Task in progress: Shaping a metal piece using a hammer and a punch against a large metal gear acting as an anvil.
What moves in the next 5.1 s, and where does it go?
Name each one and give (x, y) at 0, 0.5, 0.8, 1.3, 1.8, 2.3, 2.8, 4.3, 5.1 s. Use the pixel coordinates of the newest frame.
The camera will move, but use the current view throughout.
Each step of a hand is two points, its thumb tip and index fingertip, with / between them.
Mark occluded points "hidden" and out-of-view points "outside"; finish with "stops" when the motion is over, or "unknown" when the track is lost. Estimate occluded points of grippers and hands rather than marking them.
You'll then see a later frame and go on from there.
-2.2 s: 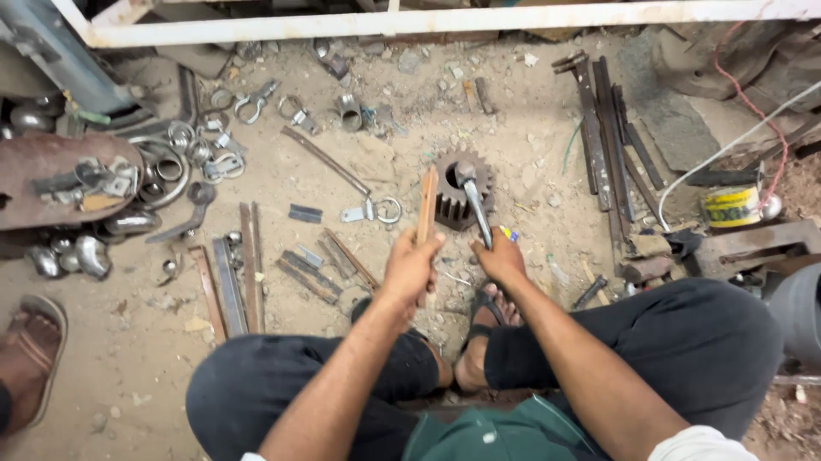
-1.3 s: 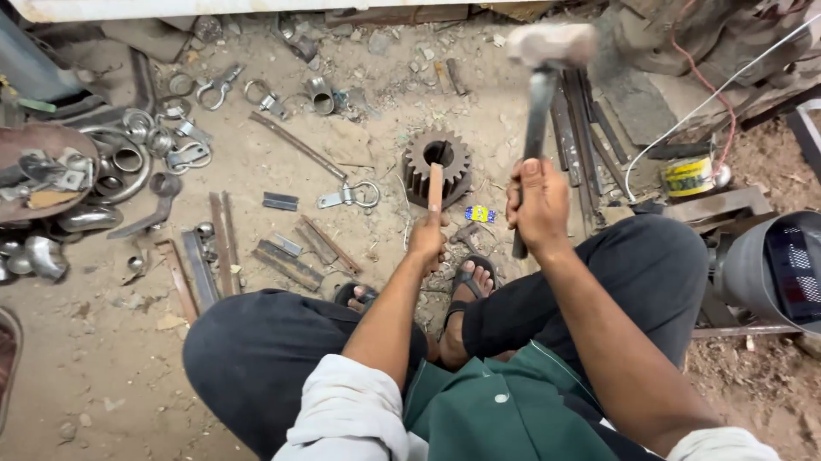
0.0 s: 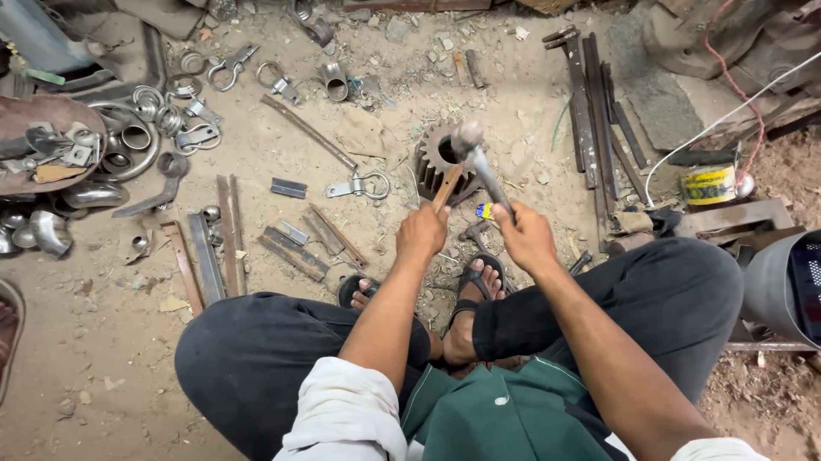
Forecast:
metal-handled hammer: (486, 175) (500, 180) (591, 134) (502, 181) (498, 189) (497, 187) (497, 191) (492, 194) (490, 201)
rusty angle iron piece with holes: (444, 193) (444, 193) (444, 193) (443, 193) (438, 208) (441, 210) (446, 202) (454, 184) (447, 160)
left hand: (447, 206)/(430, 215) (446, 202)/(436, 212) (444, 201)/(435, 213) (443, 202)/(436, 215) (433, 198)/(455, 215) (433, 200)/(451, 219) (435, 198)/(460, 206) (441, 182)/(469, 181) (439, 173)/(437, 193)
right hand: (494, 211)/(505, 228) (498, 212)/(510, 227) (568, 179)/(555, 197) (504, 208)/(507, 232) (489, 217)/(499, 225) (486, 216)/(497, 223) (483, 216)/(493, 223) (481, 220)/(494, 223) (482, 220)/(489, 237)

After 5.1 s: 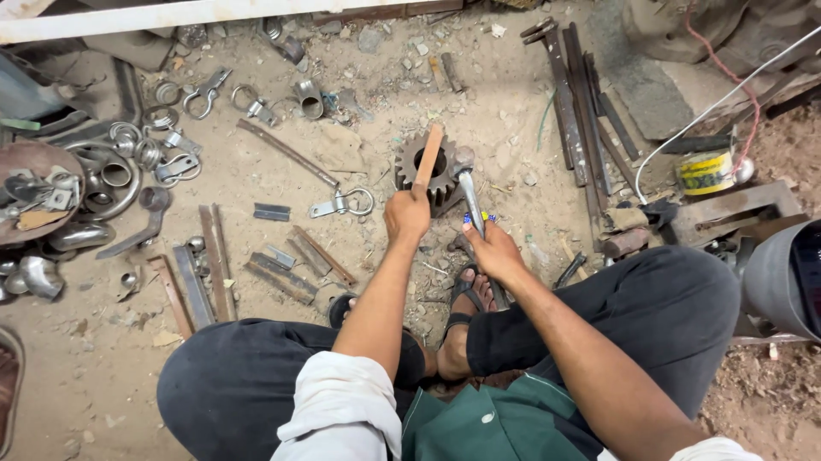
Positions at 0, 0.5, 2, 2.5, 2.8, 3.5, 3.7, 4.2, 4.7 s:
metal-handled hammer: (472, 205) (479, 191) (474, 168) (476, 178) (507, 148) (474, 159) (496, 155) (619, 139) (586, 111)
left hand: (419, 181)/(420, 201) (420, 183)/(428, 212) (424, 180)/(431, 213) (418, 183)/(432, 211) (422, 183)/(434, 213) (433, 195)/(440, 211) (435, 193)/(442, 212) (434, 193)/(441, 211) (428, 191)/(438, 213)
right hand: (465, 225)/(475, 241) (483, 212)/(480, 235) (481, 187)/(491, 215) (482, 192)/(491, 222) (514, 173)/(512, 203) (481, 190)/(494, 210) (499, 187)/(505, 208) (587, 181)/(552, 185) (575, 165)/(552, 172)

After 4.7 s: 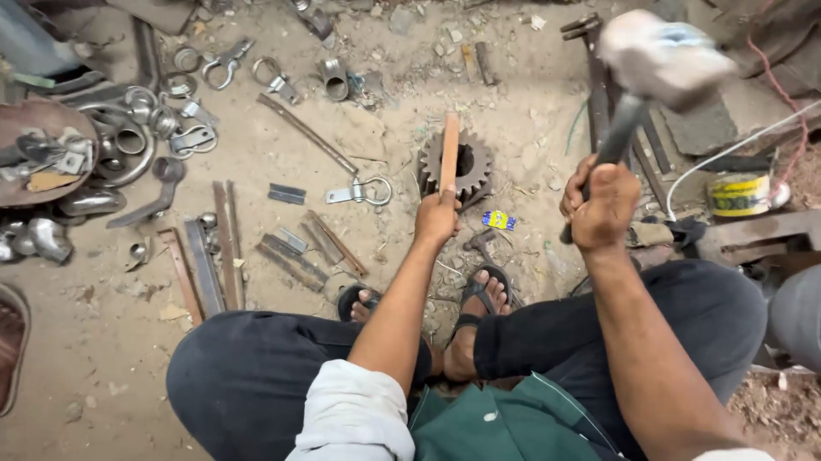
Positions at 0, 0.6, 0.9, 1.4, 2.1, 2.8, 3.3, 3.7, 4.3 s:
metal-handled hammer: (629, 115) (548, 163) (669, 158) (532, 162) (505, 176) (497, 177) (488, 180) stops
rusty angle iron piece with holes: (449, 161) (444, 178) (454, 171) (434, 173) (457, 167) (458, 174) (454, 178) (446, 199) (466, 218)
left hand: (450, 185)/(458, 207) (450, 196)/(458, 217) (454, 197)/(461, 219) (441, 194)/(457, 203) (444, 176)/(469, 166) (446, 178)/(468, 167) (442, 184)/(467, 173) (430, 217)/(464, 205) (457, 232)/(489, 221)
right hand: (611, 169)/(584, 174) (533, 191)/(540, 216) (610, 193)/(578, 191) (524, 191)/(536, 211) (506, 202)/(519, 212) (497, 205)/(513, 213) (492, 212)/(497, 188) (493, 188)/(510, 152) (480, 185)/(458, 180)

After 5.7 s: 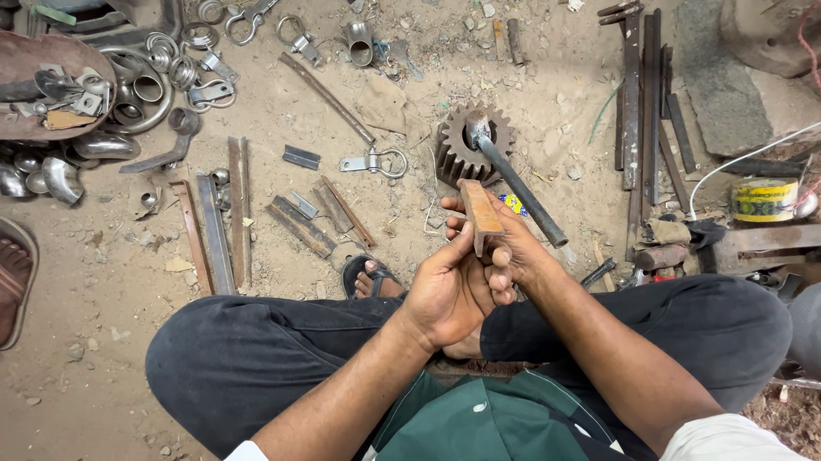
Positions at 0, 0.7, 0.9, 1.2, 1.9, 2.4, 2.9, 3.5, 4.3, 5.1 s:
metal-handled hammer: (508, 174) (508, 174) (508, 174) (508, 174) (508, 174) (508, 174) (508, 174) (508, 174) (508, 174) (523, 181)
rusty angle iron piece with holes: (480, 214) (478, 213) (479, 213) (476, 214) (484, 225) (484, 220) (478, 219) (517, 217) (601, 192) (659, 131)
left hand: (461, 225)/(492, 236) (447, 222)/(482, 245) (453, 223)/(494, 243) (448, 221)/(492, 240) (471, 230)/(481, 259) (473, 233)/(479, 234) (466, 227)/(475, 227) (507, 276)/(509, 258) (502, 263)/(505, 251) (495, 263)/(495, 251)
right hand: (479, 198)/(463, 186) (495, 195)/(464, 189) (490, 197)/(460, 194) (485, 201)/(458, 199) (491, 194)/(459, 187) (492, 195)/(454, 195) (488, 196)/(450, 199) (530, 206)/(507, 174) (593, 190)/(609, 170) (528, 230)/(536, 194)

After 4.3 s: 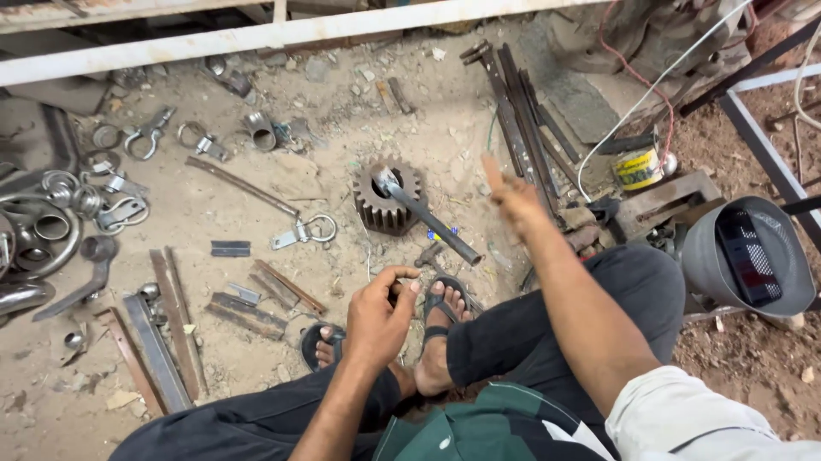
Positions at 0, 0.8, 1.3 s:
metal-handled hammer: (419, 211) (406, 208) (386, 213)
rusty angle iron piece with holes: (502, 195) (517, 136) (517, 136)
left hand: (414, 285)/(415, 273) (410, 286)/(408, 275) (425, 299)/(417, 312)
right hand: (493, 195)/(502, 175) (438, 247)/(437, 213) (423, 255)/(421, 221)

